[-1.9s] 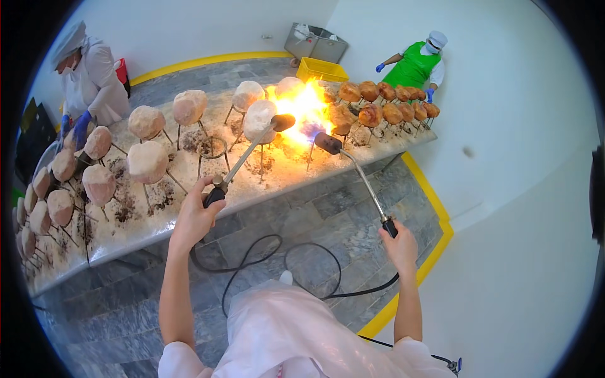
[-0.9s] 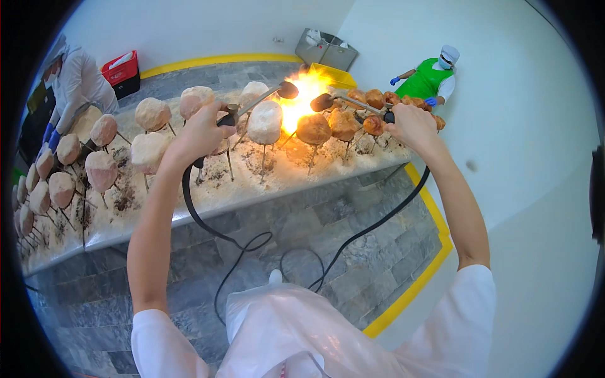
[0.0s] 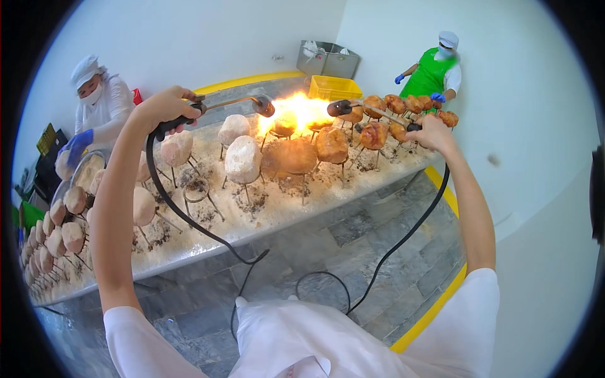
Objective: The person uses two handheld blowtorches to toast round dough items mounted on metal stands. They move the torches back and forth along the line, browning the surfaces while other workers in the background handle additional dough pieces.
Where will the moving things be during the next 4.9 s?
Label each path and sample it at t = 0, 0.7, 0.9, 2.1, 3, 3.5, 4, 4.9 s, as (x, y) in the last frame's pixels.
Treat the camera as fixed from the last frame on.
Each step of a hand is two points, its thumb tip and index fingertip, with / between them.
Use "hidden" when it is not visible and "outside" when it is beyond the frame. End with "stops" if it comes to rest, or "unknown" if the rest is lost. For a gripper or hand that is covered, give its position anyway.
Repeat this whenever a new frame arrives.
gas blowtorch with black handle and brass knob: (216, 105) (195, 89) (203, 91) (209, 115) (223, 120) (260, 97) (245, 80) (178, 103)
gas blowtorch with black handle and steel neck: (378, 111) (350, 91) (360, 98) (368, 114) (367, 105) (383, 128) (370, 114) (321, 78)
left hand: (197, 115)/(199, 104) (175, 95)/(180, 89) (185, 93)/(189, 91) (183, 134)/(188, 114) (198, 142)/(201, 120) (242, 106)/(247, 89) (228, 88)/(232, 71) (158, 110)/(165, 99)
right hand: (410, 137)/(421, 139) (375, 108)/(394, 108) (384, 119)/(399, 121) (395, 138)/(407, 135) (387, 128)/(400, 129) (406, 154)/(417, 160) (389, 135)/(401, 140) (341, 82)/(353, 75)

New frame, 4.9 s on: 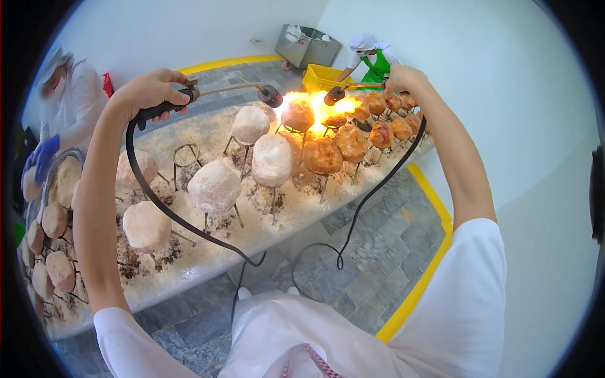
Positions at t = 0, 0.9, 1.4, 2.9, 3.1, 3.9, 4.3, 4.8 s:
gas blowtorch with black handle and brass knob: (212, 92) (222, 123) (225, 122) (191, 228) (173, 269) (61, 303) (55, 281) (66, 302)
gas blowtorch with black handle and steel neck: (367, 85) (354, 121) (346, 122) (373, 120) (361, 110) (400, 206) (367, 226) (393, 248)
left hand: (184, 100)/(188, 85) (200, 148)/(198, 129) (206, 146)/(204, 125) (169, 299)/(141, 251) (158, 343)/(123, 295) unknown
right hand: (387, 94)/(399, 89) (389, 150)/(399, 139) (383, 151)/(392, 142) (388, 145)/(394, 145) (382, 131)/(389, 128) (445, 243)/(457, 235) (432, 271)/(452, 254) (416, 294)/(420, 287)

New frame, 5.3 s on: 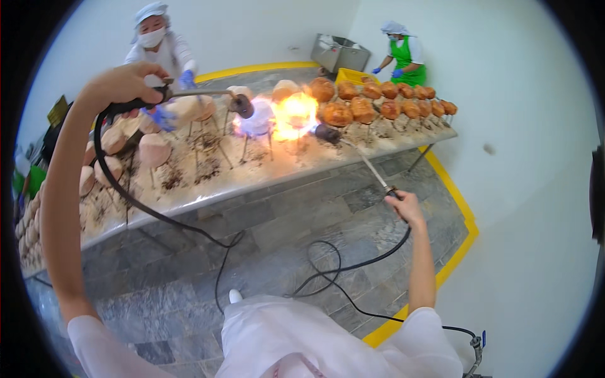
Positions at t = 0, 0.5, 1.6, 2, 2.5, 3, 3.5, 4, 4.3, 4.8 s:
gas blowtorch with black handle and brass knob: (184, 94) (160, 88) (163, 90) (184, 85) (167, 112) (158, 113) (151, 129) (187, 124) (173, 133) (167, 153)
gas blowtorch with black handle and steel neck: (367, 163) (356, 103) (336, 85) (358, 139) (334, 114) (339, 119) (319, 95) (339, 116) (322, 111) (337, 100)
left hand: (149, 101)/(161, 79) (132, 97)/(144, 77) (139, 95)/(152, 78) (158, 92)/(168, 73) (133, 132)/(141, 105) (133, 133)/(138, 111) (125, 154)/(128, 129) (159, 150)/(162, 121) (149, 161)/(149, 134) (146, 183)/(144, 158)
right hand: (386, 198)/(389, 201) (393, 129)/(405, 123) (374, 109)/(388, 102) (381, 178)/(392, 174) (357, 142)/(370, 137) (368, 150)/(383, 146) (346, 120)/(360, 114) (368, 148)/(382, 141) (348, 137)/(362, 131) (359, 128)/(374, 126)

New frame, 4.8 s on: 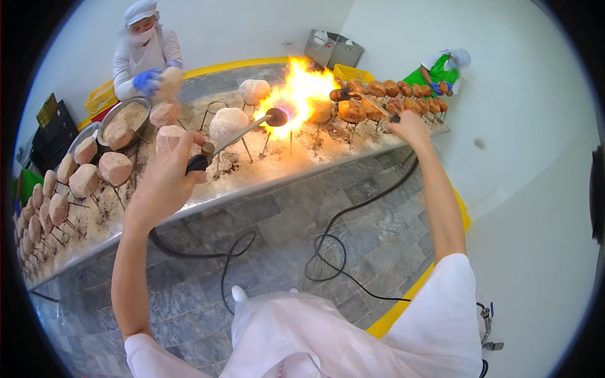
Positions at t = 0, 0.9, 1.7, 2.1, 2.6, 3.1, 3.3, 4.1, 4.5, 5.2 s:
gas blowtorch with black handle and brass knob: (232, 141) (228, 163) (240, 185) (264, 186) (262, 188) (239, 133) (218, 118) (190, 104) (192, 99) (188, 84)
gas blowtorch with black handle and steel neck: (372, 102) (365, 105) (348, 185) (342, 176) (343, 178) (363, 139) (361, 123) (345, 129) (333, 113) (349, 77)
left hand: (203, 174)/(202, 145) (209, 216)/(198, 192) (239, 234)/(225, 220) (261, 240)/(245, 227) (258, 241)/(244, 224) (212, 172)/(208, 145) (193, 147)/(192, 120) (171, 120)/(175, 103) (173, 116)/(176, 99) (173, 101)/(173, 84)
right hand: (392, 128)/(403, 127) (386, 128)/(397, 122) (353, 222)/(354, 226) (334, 209)/(336, 210) (335, 218)/(339, 218) (383, 174)/(385, 171) (383, 157)/(390, 155) (381, 172)/(392, 171) (370, 153)/(383, 152) (382, 98)/(391, 96)

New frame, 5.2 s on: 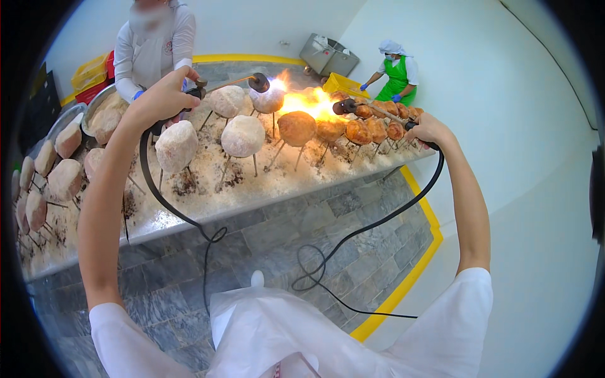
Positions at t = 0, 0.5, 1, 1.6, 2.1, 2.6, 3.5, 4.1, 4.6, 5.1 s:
gas blowtorch with black handle and brass knob: (217, 86) (207, 84) (206, 83) (230, 72) (248, 68) (234, 76) (260, 60) (243, 71) (259, 59) (259, 61)
gas blowtorch with black handle and steel neck: (383, 112) (385, 128) (380, 111) (376, 104) (375, 105) (370, 90) (371, 100) (354, 80) (360, 83) (352, 83)
left hand: (197, 104)/(197, 81) (186, 98)/(187, 76) (181, 97)/(185, 73) (208, 79)/(209, 59) (224, 74)/(227, 53) (206, 85)/(212, 64) (238, 64)/(243, 43) (222, 75)/(227, 53) (245, 65)/(249, 48) (241, 67)/(248, 50)
right hand: (411, 139)/(419, 139) (415, 153)/(428, 155) (404, 135)/(416, 138) (393, 126)/(406, 132) (386, 122)/(397, 126) (389, 110)/(398, 110) (385, 115)/(391, 119) (374, 95)/(383, 92) (380, 96)/(388, 97) (375, 96)/(384, 94)

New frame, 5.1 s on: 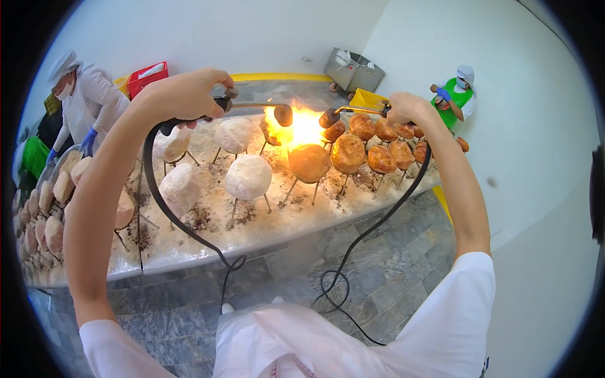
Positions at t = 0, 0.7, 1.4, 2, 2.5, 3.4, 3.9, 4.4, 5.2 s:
gas blowtorch with black handle and brass knob: (238, 105) (204, 100) (195, 106) (193, 111) (147, 130) (35, 227) hidden hidden hidden
gas blowtorch with black handle and steel neck: (364, 110) (372, 108) (357, 104) (344, 119) (316, 124) (361, 193) (259, 247) (255, 252) (345, 286)
left hand: (215, 117)/(226, 92) (180, 113)/(191, 89) (168, 120)/(180, 94) (175, 124)/(183, 102) (124, 149)/(136, 117) unknown
right hand: (391, 124)/(402, 121) (396, 126)/(405, 126) (385, 119)/(396, 115) (389, 146)/(404, 146) (359, 160)/(373, 155) (446, 240)/(459, 230) (352, 346)/(385, 336) (344, 362)/(404, 333) (360, 334)/(367, 329)

